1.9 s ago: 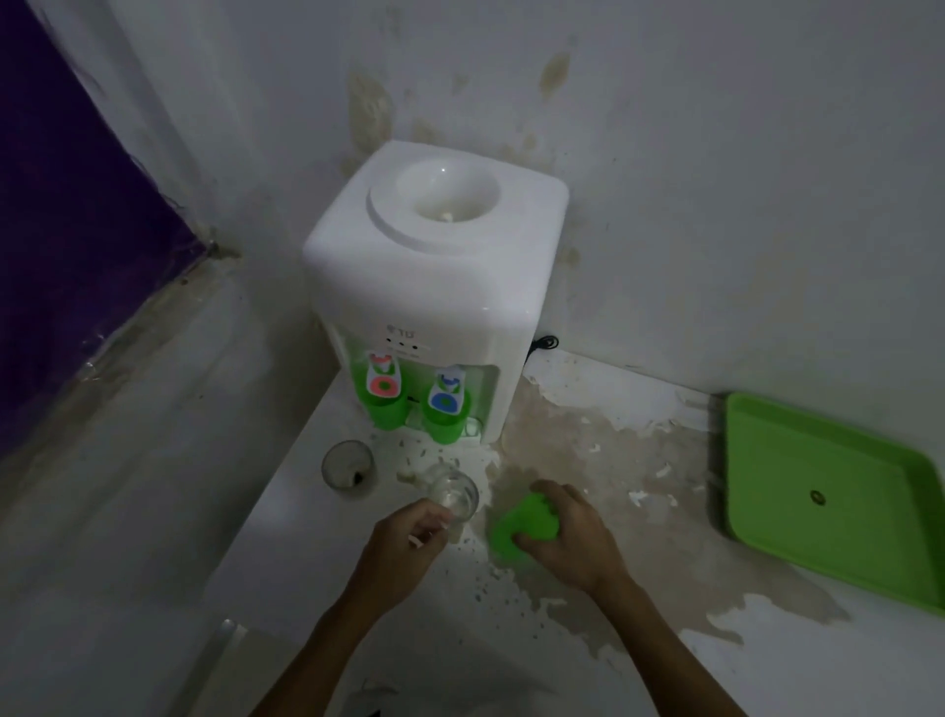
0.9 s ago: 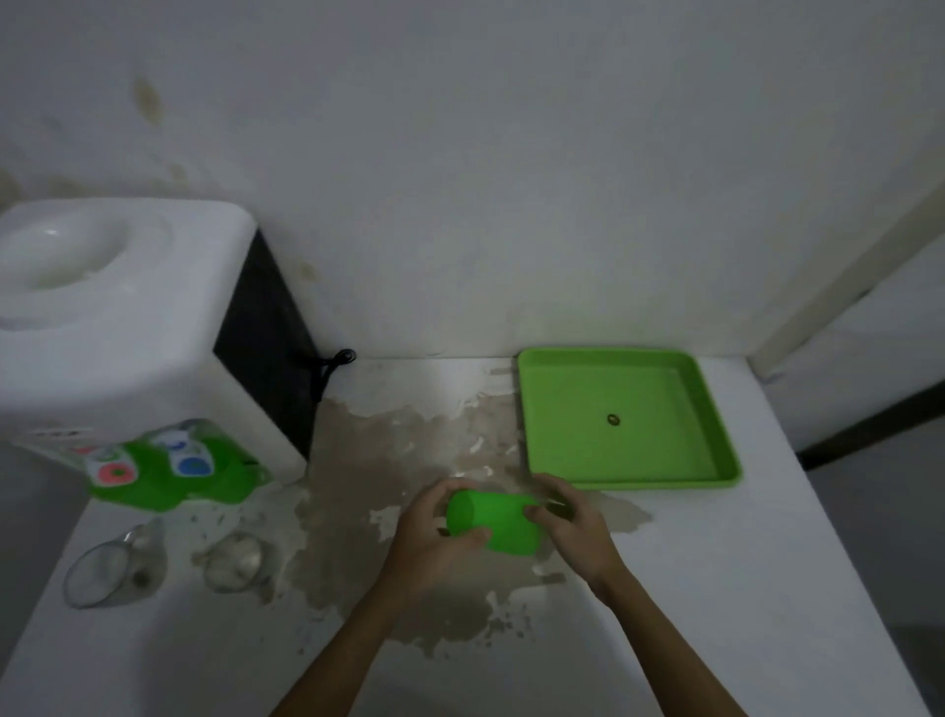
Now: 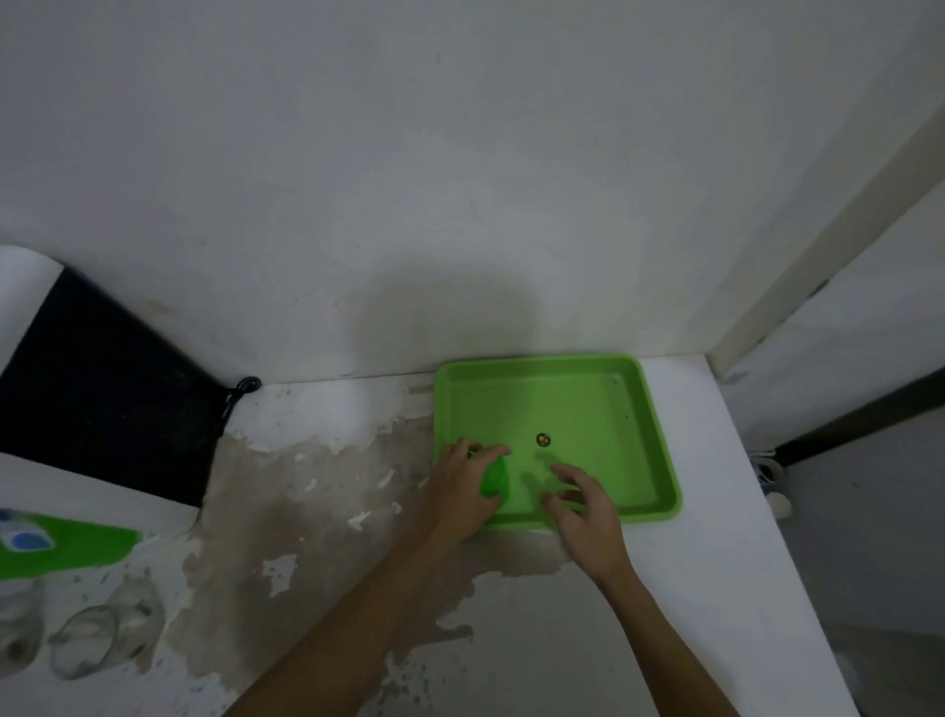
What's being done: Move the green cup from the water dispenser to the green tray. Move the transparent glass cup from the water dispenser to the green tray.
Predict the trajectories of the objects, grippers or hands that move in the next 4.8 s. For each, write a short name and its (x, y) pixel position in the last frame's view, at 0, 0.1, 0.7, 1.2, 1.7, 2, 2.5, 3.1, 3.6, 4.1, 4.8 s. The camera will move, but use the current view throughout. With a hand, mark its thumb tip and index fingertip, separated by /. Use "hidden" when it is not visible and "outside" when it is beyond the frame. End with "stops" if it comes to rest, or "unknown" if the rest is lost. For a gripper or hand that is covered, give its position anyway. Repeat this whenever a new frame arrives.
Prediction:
clear glass mug with blue sticker: (103, 636) (103, 636) (103, 636) (103, 636) (104, 637) (113, 636) (124, 636) (341, 565) (552, 499) (563, 476) (569, 482)
left hand: (499, 497)/(507, 446) (499, 500)/(501, 439) (329, 595)/(327, 575) outside/(80, 712) outside outside/(9, 709) (65, 673)/(88, 625) (312, 615)/(304, 549) (553, 537)/(549, 472) (570, 497)/(574, 451) (578, 506)/(574, 469)
right hand: (545, 495)/(553, 468) (544, 493)/(552, 467) (396, 548)/(387, 549) (197, 645)/(183, 647) (53, 704)/(75, 612) (76, 687)/(75, 613) (78, 686)/(101, 615) (392, 543)/(388, 533) (596, 529)/(589, 525) (617, 491)/(610, 485) (613, 504)/(606, 500)

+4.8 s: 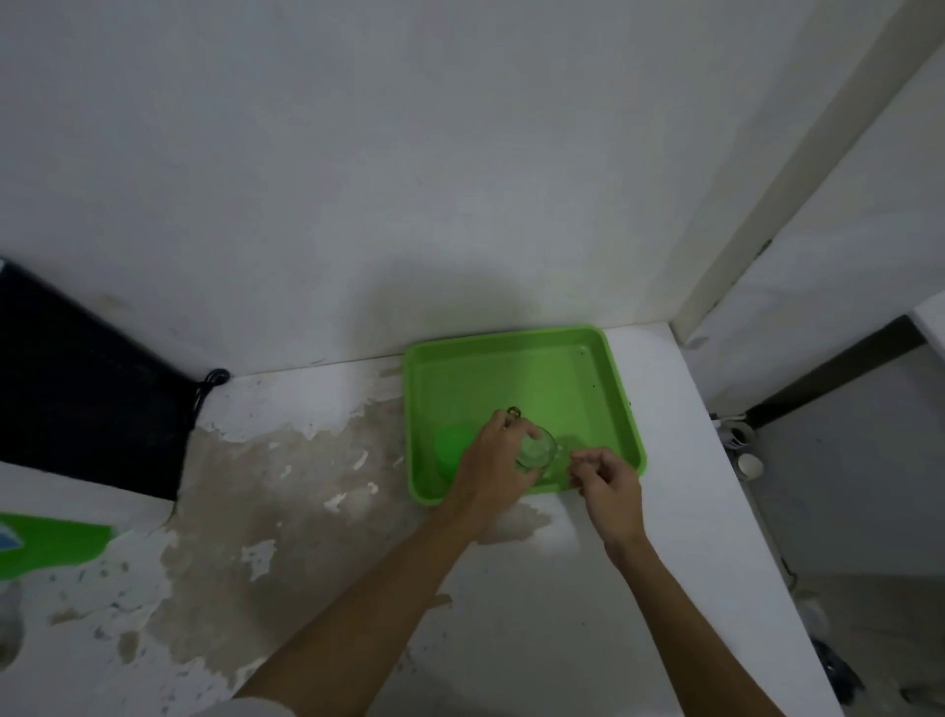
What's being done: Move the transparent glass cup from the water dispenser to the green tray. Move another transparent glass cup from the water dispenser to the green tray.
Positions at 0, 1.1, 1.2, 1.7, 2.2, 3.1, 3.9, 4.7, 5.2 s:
clear glass cup with brown sticker: (9, 628) (9, 628) (9, 628) outside (8, 643) (228, 570) (425, 375) (455, 384) (446, 388)
left hand: (542, 472)/(537, 437) outside outside outside outside (135, 582)/(177, 559) (442, 389)/(425, 355) (464, 412)/(458, 370) (354, 453)/(355, 439)
right hand: (576, 468)/(569, 465) (100, 647)/(79, 655) (86, 651)/(78, 647) outside outside (158, 638)/(163, 566) (492, 410)/(499, 386) (507, 392)/(505, 380) (414, 432)/(405, 424)

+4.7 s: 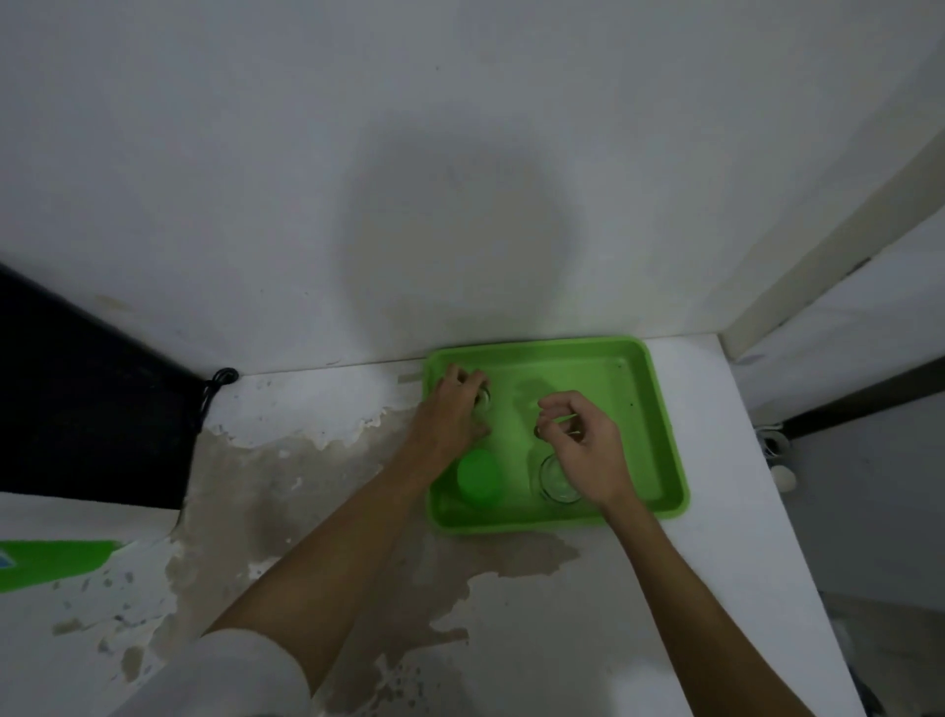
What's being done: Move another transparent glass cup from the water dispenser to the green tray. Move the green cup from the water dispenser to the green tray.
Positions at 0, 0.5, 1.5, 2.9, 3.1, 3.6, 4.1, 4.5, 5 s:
green plastic cup: (71, 559) (71, 559) (63, 564) (168, 609) (260, 592) (543, 492) (641, 446) (637, 453) (634, 457)
left hand: (490, 433)/(484, 385) (369, 487)/(371, 472) outside (84, 687)/(69, 626) (219, 659)/(188, 604) (547, 550)/(536, 471) (659, 482)/(655, 419) (653, 490)/(644, 428) (598, 486)/(600, 446)
right hand: (542, 420)/(540, 408) (438, 470)/(428, 462) outside (168, 625)/(178, 597) (258, 624)/(251, 605) (629, 553)/(629, 531) (721, 525)/(717, 507) (698, 500)/(699, 480) (672, 499)/(667, 485)

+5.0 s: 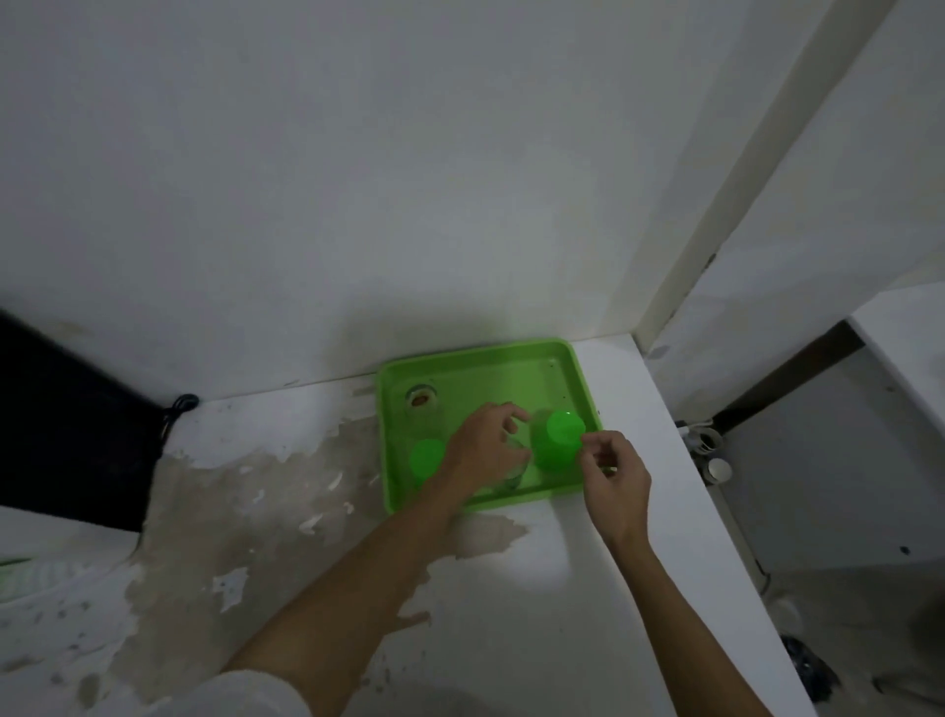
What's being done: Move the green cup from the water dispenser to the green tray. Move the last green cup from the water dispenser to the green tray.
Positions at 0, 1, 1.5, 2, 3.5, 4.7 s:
green plastic cup: outside outside outside outside (474, 446) (489, 398)
left hand: (528, 456)/(528, 423) outside/(10, 710) outside outside (377, 524)/(378, 517) (430, 462)/(425, 440)
right hand: (587, 456)/(580, 444) (92, 629)/(71, 641) outside (31, 620)/(0, 639) (459, 440)/(493, 413) (478, 412)/(493, 388)

